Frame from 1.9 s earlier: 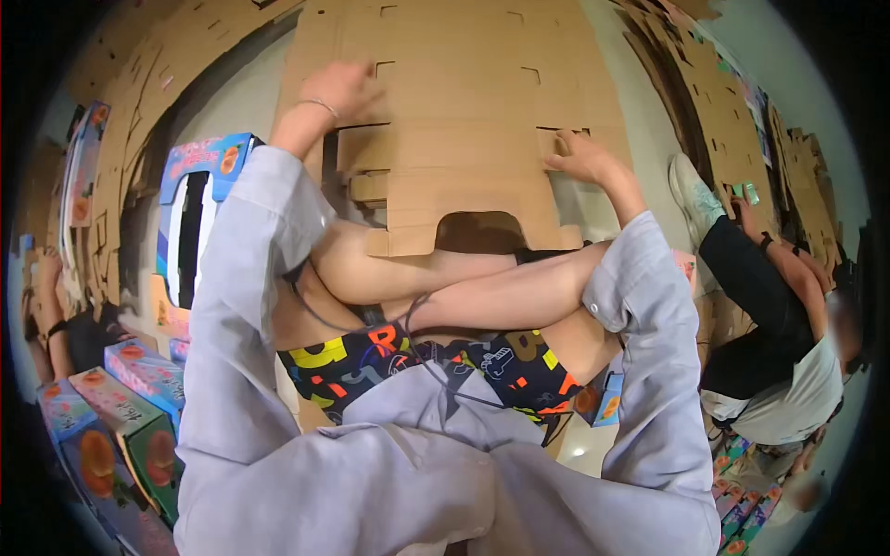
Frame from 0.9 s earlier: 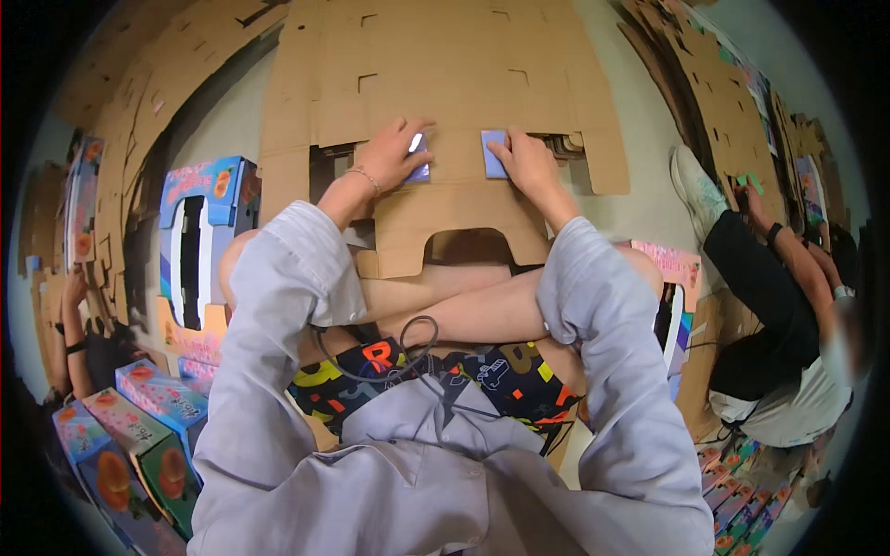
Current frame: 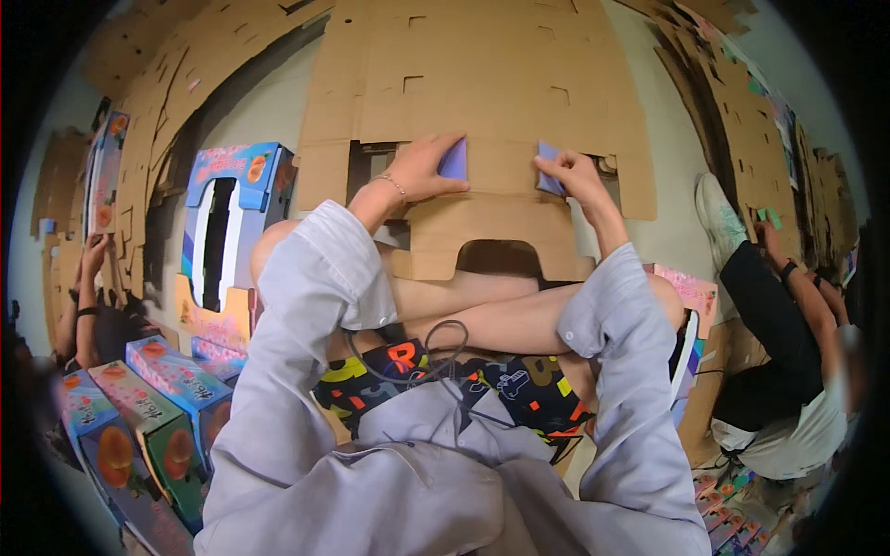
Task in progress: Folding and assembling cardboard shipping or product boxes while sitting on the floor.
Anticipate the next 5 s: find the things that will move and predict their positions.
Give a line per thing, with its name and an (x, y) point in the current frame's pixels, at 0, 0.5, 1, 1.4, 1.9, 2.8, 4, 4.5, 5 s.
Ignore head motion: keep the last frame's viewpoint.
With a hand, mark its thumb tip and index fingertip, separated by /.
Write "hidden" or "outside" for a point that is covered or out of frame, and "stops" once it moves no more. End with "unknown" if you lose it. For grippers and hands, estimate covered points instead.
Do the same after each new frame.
cardboard box blank with blue and pink ends: (484, 118) (485, 126) (484, 126) (471, 136) (483, 108) (502, 100) outside hidden (477, 44)
left hand: (464, 185)/(462, 131) (463, 190)/(462, 138) (421, 137)/(404, 107) (334, 94)/(336, 100) (358, 161)/(374, 158) (429, 111)/(375, 97) unknown
right hand: (536, 162)/(556, 175) (522, 174)/(547, 183) (574, 135)/(580, 136) (585, 121)/(574, 116) (561, 131)/(566, 114) (425, 186)/(428, 187) (576, 22)/outside unknown

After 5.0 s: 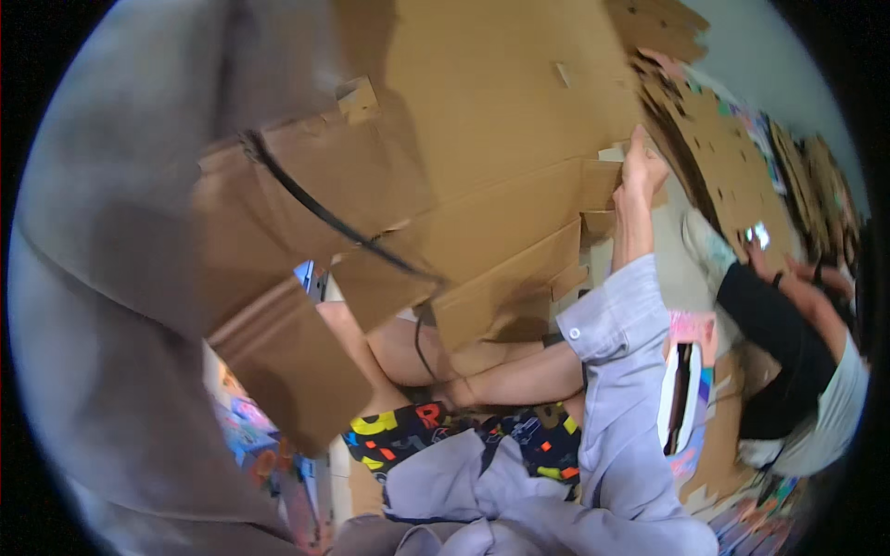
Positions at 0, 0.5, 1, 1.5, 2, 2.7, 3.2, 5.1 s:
cardboard box blank with blue and pink ends: (466, 153) (495, 200) (491, 192) (474, 181) (469, 208) (468, 205) (468, 190) (473, 172)
left hand: outside (471, 296)/(475, 255) (443, 264)/(437, 243) (398, 221)/(377, 221) (401, 205)/(406, 209) (446, 238)/(425, 243) (457, 235)/(424, 235) (426, 191)/(416, 199)
right hand: (634, 127)/(626, 159) (598, 204)/(606, 201) (587, 221)/(589, 222) (605, 185)/(596, 188) (548, 221)/(552, 227) (520, 231)/(531, 242) (514, 225)/(525, 229) (523, 183)/(533, 153)

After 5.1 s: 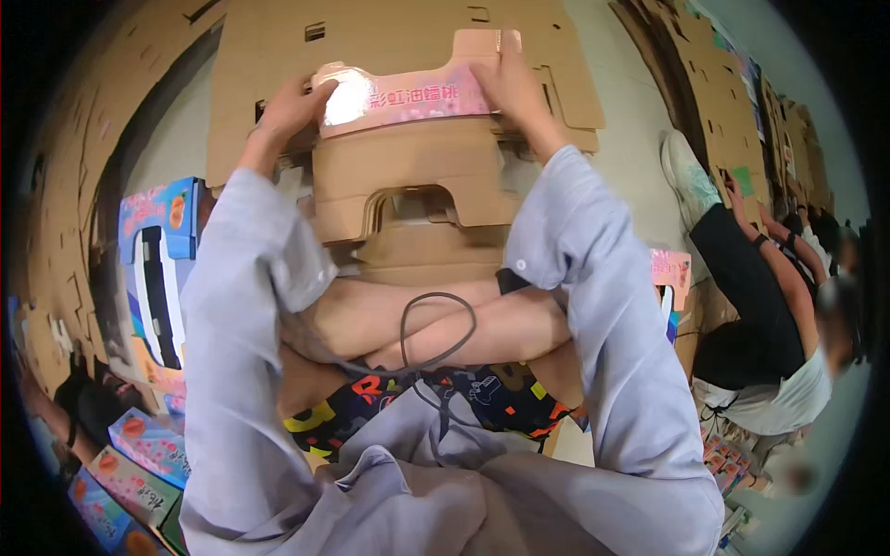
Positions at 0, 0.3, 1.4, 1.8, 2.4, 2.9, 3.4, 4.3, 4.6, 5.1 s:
cardboard box blank with blue and pink ends: (403, 56) (401, 46) (408, 69) (394, 94) (399, 100) (384, 98) (404, 104) (400, 97) (409, 92) (402, 98)
left hand: (335, 85)/(323, 97) (340, 87)/(323, 83) (222, 151)/(196, 145) (187, 161)/(191, 142) (209, 117)/(194, 135) (206, 115)/(201, 107) (176, 115)/(194, 114) (174, 134)/(211, 117) (269, 93)/(264, 76) (314, 134)/(276, 101)
right hand: (476, 71)/(492, 35) (475, 77)/(471, 54) (572, 123)/(595, 80) (633, 121)/(620, 109) (611, 107)/(611, 97) (595, 99)/(589, 106) (626, 109)/(610, 107) (623, 90)/(587, 83) (562, 73)/(571, 65) (483, 110)/(523, 79)

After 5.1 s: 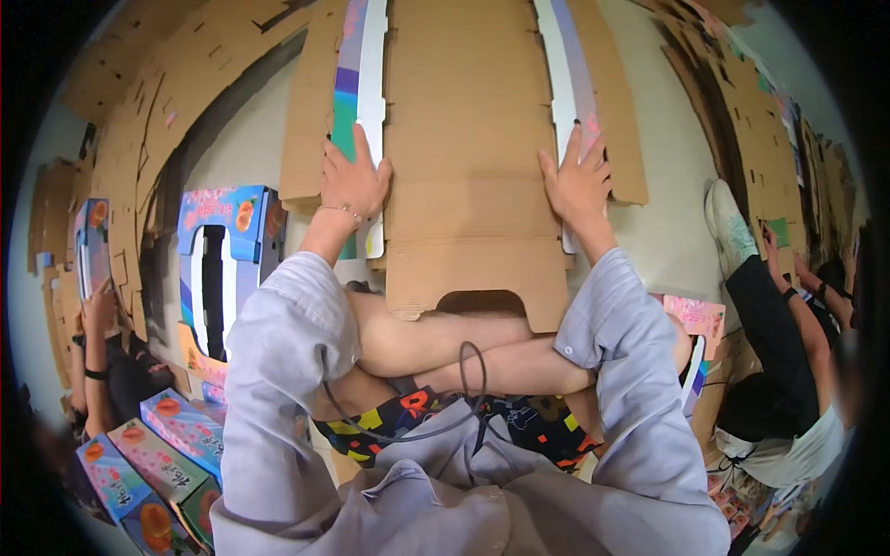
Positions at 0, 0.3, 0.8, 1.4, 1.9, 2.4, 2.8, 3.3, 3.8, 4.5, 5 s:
cardboard box blank with blue and pink ends: (466, 132) (472, 134) (472, 112) (497, 104) (542, 79) (788, 106) (770, 143) stops
cardboard box blank with blue floral end: hidden hidden hidden hidden hidden (483, 58) (483, 58) (483, 58) (470, 94) (473, 86) (476, 69)
left hand: (385, 162)/(351, 125) (382, 157)/(349, 118) (317, 112)/(323, 90) (324, 149)/(352, 150) (382, 168)/(395, 162) (767, 34)/(747, 25) (658, 98)/(645, 77) (350, 133)/(347, 130) (415, 245)/(404, 195) (393, 224)/(397, 212) (395, 160)/(374, 140)
right hand: (545, 155)/(583, 128) (558, 147)/(587, 128) (702, 124)/(644, 104) (559, 252)/(586, 232) (668, 192)/(679, 157) unknown

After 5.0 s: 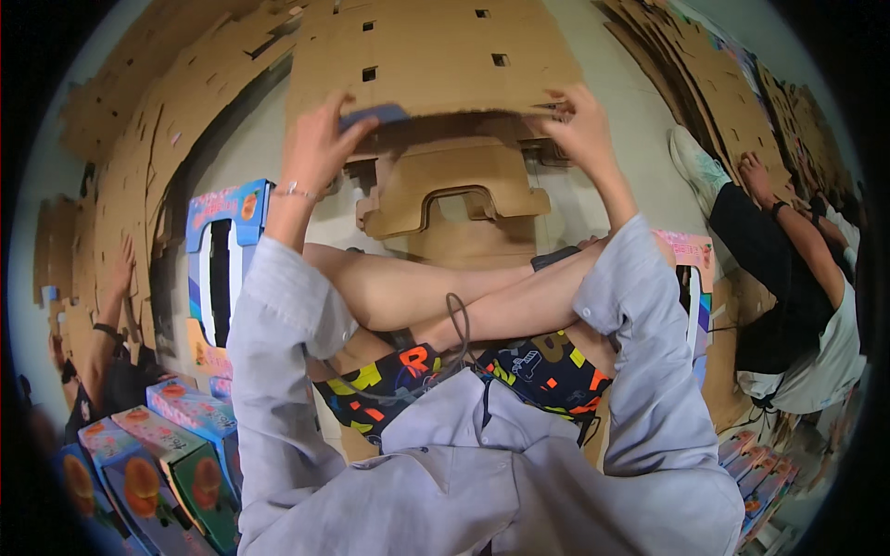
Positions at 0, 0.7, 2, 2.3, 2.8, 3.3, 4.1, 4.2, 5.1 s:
cardboard box blank with blue floral end: (434, 63) (434, 49) (457, 3) (444, 50) (436, 88) (432, 78) stops
left hand: (374, 129)/(356, 119) (397, 58)/(375, 37) (348, 24)/outside (379, 85)/(356, 58) (406, 134)/(379, 112) (398, 141)/(372, 121) (400, 129)/(374, 112) (401, 129)/(378, 114) (415, 133)/(395, 109)
right hand: (534, 122)/(545, 95) (478, 60)/(495, 36) (501, 8)/outside (513, 76)/(538, 44) (482, 135)/(504, 108) (481, 132)/(500, 108) (485, 127)/(502, 103) (484, 124)/(502, 101) (478, 122)/(493, 99)

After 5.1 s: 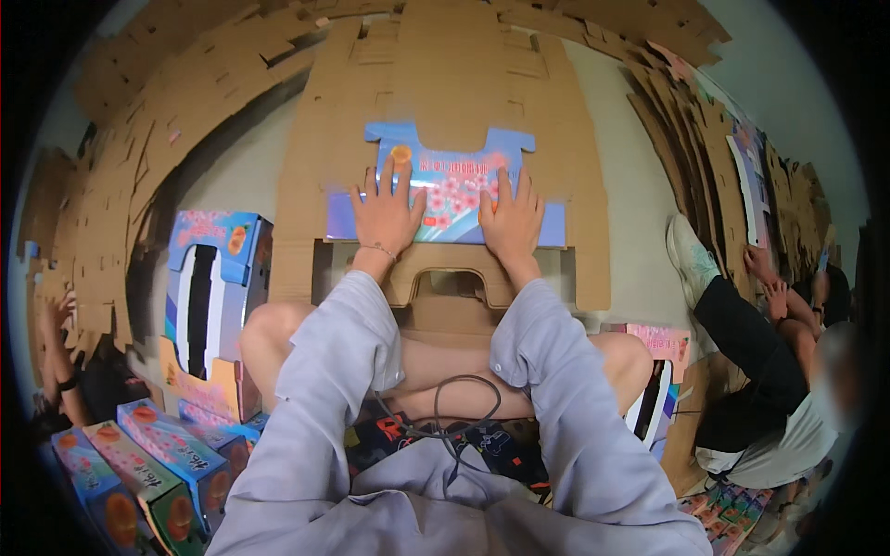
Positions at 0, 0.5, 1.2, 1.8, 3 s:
cardboard box blank with blue floral end: (445, 132) (445, 137) (456, 158) (463, 166) (448, 155)
left hand: (420, 194)/(404, 163) (425, 207)/(407, 176) (418, 248)/(404, 201) (426, 256)/(438, 209) (422, 261)/(454, 226)
right hand: (486, 193)/(506, 170) (487, 208)/(507, 180) (508, 239)/(514, 210) (505, 246)/(506, 206) (511, 267)/(500, 221)

